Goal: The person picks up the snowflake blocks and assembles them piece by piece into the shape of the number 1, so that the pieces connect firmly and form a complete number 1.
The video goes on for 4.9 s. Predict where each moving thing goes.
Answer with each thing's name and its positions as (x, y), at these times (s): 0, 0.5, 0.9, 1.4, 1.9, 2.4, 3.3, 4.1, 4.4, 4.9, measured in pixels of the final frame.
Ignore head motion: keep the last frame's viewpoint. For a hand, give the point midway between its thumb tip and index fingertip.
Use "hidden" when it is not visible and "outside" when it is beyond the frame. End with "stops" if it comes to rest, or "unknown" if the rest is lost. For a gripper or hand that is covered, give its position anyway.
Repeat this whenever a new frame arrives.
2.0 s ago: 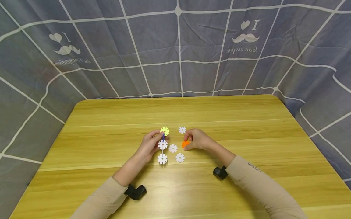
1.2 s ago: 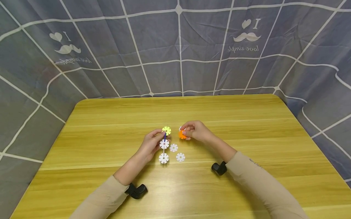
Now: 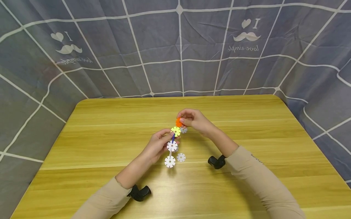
chain of joined snowflake blocks: (172, 146) (174, 146) (174, 144) (175, 145) (175, 145) (176, 144) (177, 149) (175, 152) (172, 150) (165, 150)
orange snowflake block: (179, 123) (179, 124) (178, 124) (179, 123) (180, 124) (181, 123) (180, 127) (180, 129) (175, 129) (168, 129)
left hand: (174, 133) (175, 133) (175, 131) (175, 132) (175, 132) (177, 132) (180, 130) (178, 131) (174, 130) (166, 130)
right hand: (177, 119) (177, 121) (175, 119) (176, 121) (176, 121) (179, 121) (178, 126) (178, 127) (179, 125) (182, 124)

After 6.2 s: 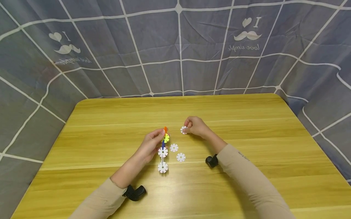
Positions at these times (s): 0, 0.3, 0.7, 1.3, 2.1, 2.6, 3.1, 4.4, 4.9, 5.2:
chain of joined snowflake blocks: (163, 152) (164, 153) (167, 154) (168, 155) (167, 159) (169, 158) (169, 155) (166, 157) (164, 157) (161, 157)
orange snowflake block: (166, 131) (167, 131) (170, 131) (173, 133) (175, 136) (176, 136) (175, 133) (173, 136) (170, 135) (167, 135)
white snowflake block: (184, 130) (183, 128) (175, 123) (174, 126) (176, 130) (177, 130) (178, 127) (175, 129) (173, 130) (169, 129)
left hand: (164, 132) (165, 132) (169, 133) (171, 133) (174, 136) (174, 135) (175, 132) (173, 131) (170, 132) (167, 132)
right hand: (182, 129) (181, 127) (173, 121) (172, 122) (173, 127) (174, 126) (176, 124) (174, 128) (175, 129) (177, 135)

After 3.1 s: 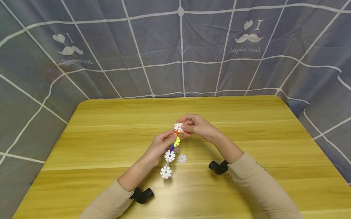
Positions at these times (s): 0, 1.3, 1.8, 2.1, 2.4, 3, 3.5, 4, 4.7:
chain of joined snowflake blocks: (170, 156) (167, 158) (165, 159) (162, 158) (162, 157) (162, 157) (163, 158) (165, 160) (167, 161)
orange snowflake block: (177, 134) (174, 137) (172, 136) (168, 136) (166, 135) (166, 135) (168, 136) (170, 137) (172, 139)
white snowflake block: (179, 128) (176, 131) (174, 131) (170, 130) (168, 130) (167, 130) (169, 131) (172, 132) (174, 133)
white snowflake block: (182, 158) (182, 158) (182, 158) (182, 158) (182, 158) (181, 158) (184, 156) (186, 146) (184, 136)
left hand: (176, 133) (174, 132) (171, 133) (168, 133) (166, 132) (165, 132) (167, 133) (169, 134) (171, 135)
right hand: (177, 125) (175, 129) (176, 130) (179, 136) (180, 148) (179, 160) (181, 156) (182, 146) (182, 134)

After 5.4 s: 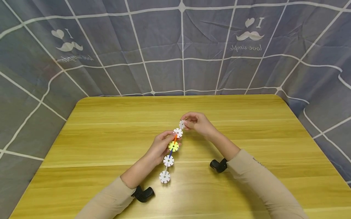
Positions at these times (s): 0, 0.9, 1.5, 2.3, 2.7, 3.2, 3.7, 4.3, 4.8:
white snowflake block: (178, 133) (178, 131) (176, 130) (176, 130) (178, 130) (179, 132) (179, 132) (175, 133) (170, 134)
white snowflake block: (183, 124) (180, 123) (176, 122) (177, 122) (179, 123) (178, 125) (178, 125) (174, 126) (171, 128)
left hand: (175, 134) (176, 133) (174, 132) (174, 131) (176, 132) (177, 131) (176, 127) (175, 126) (170, 126)
right hand: (181, 122) (177, 121) (174, 119) (174, 120) (177, 120) (177, 123) (176, 123) (173, 125) (175, 126)

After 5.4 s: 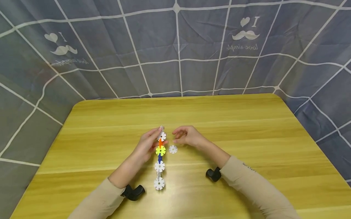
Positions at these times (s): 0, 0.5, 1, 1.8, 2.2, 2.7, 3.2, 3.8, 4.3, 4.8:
chain of joined snowflake blocks: (160, 166) (160, 167) (160, 168) (163, 171) (164, 173) (165, 173) (166, 174) (168, 175) (171, 171) (171, 165)
orange snowflake block: (160, 142) (160, 143) (161, 144) (165, 146) (167, 148) (169, 149) (170, 149) (171, 150) (171, 146) (169, 141)
white snowflake block: (162, 136) (162, 137) (163, 138) (167, 140) (170, 142) (172, 143) (172, 143) (173, 144) (173, 140) (169, 135)
white snowflake block: (162, 130) (162, 130) (162, 131) (167, 132) (169, 134) (172, 134) (172, 135) (173, 137) (172, 133) (168, 129)
white snowflake block: (173, 149) (173, 148) (174, 147) (178, 136) (176, 129) (175, 127) (174, 129) (174, 130) (173, 127) (167, 122)
left hand: (161, 129) (160, 130) (161, 131) (166, 133) (169, 134) (170, 134) (171, 134) (172, 135) (171, 131) (166, 126)
right hand: (171, 139) (170, 149) (173, 149) (178, 135) (176, 128) (173, 125) (172, 127) (173, 128) (172, 125) (172, 130)

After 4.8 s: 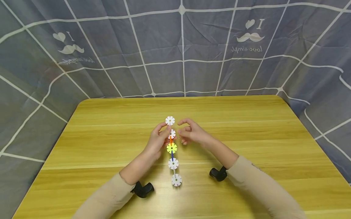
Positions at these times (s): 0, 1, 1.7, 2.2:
chain of joined snowflake blocks: (173, 164) (176, 154) (176, 145) (175, 137)
orange snowflake block: (171, 140) (173, 133) (174, 125) (174, 120)
white snowflake block: (172, 134) (172, 127) (174, 120) (175, 115)
white snowflake block: (171, 128) (171, 121) (173, 114) (175, 110)
white snowflake block: (170, 121) (170, 115) (173, 108) (175, 105)
left hand: (169, 125) (169, 119) (169, 115) (170, 111)
right hand: (175, 129) (173, 140) (175, 132) (174, 126)

